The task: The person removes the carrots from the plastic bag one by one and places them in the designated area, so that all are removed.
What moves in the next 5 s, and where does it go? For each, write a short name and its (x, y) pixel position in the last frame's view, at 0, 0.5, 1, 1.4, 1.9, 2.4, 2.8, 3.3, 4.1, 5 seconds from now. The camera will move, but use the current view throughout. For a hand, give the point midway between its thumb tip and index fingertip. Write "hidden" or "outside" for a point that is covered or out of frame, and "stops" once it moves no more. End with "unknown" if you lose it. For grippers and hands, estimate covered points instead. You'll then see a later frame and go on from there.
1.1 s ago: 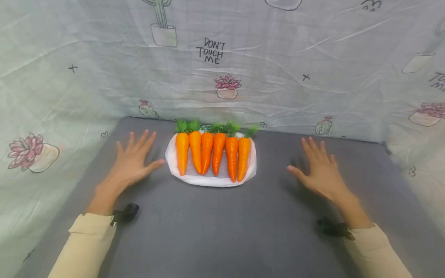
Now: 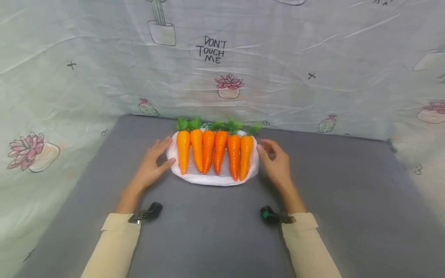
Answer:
light orange carrot: (245, 154) (245, 154) (245, 154) (245, 154) (246, 154) (247, 153) (246, 150) (252, 145) (270, 139) (270, 145)
right hand: (258, 144) (250, 149) (247, 149) (244, 149) (246, 149) (248, 148) (248, 146) (254, 143) (273, 138) (273, 144)

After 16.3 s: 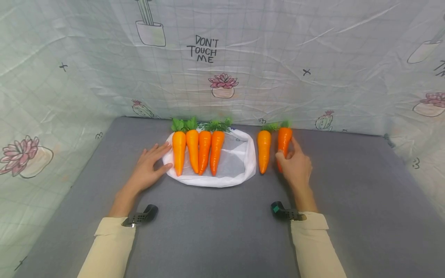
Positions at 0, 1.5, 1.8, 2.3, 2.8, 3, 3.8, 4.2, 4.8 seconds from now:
right hand: (287, 143) (280, 147) (282, 145) (284, 140) (269, 130) (251, 129) (220, 140) (215, 146) (216, 149)

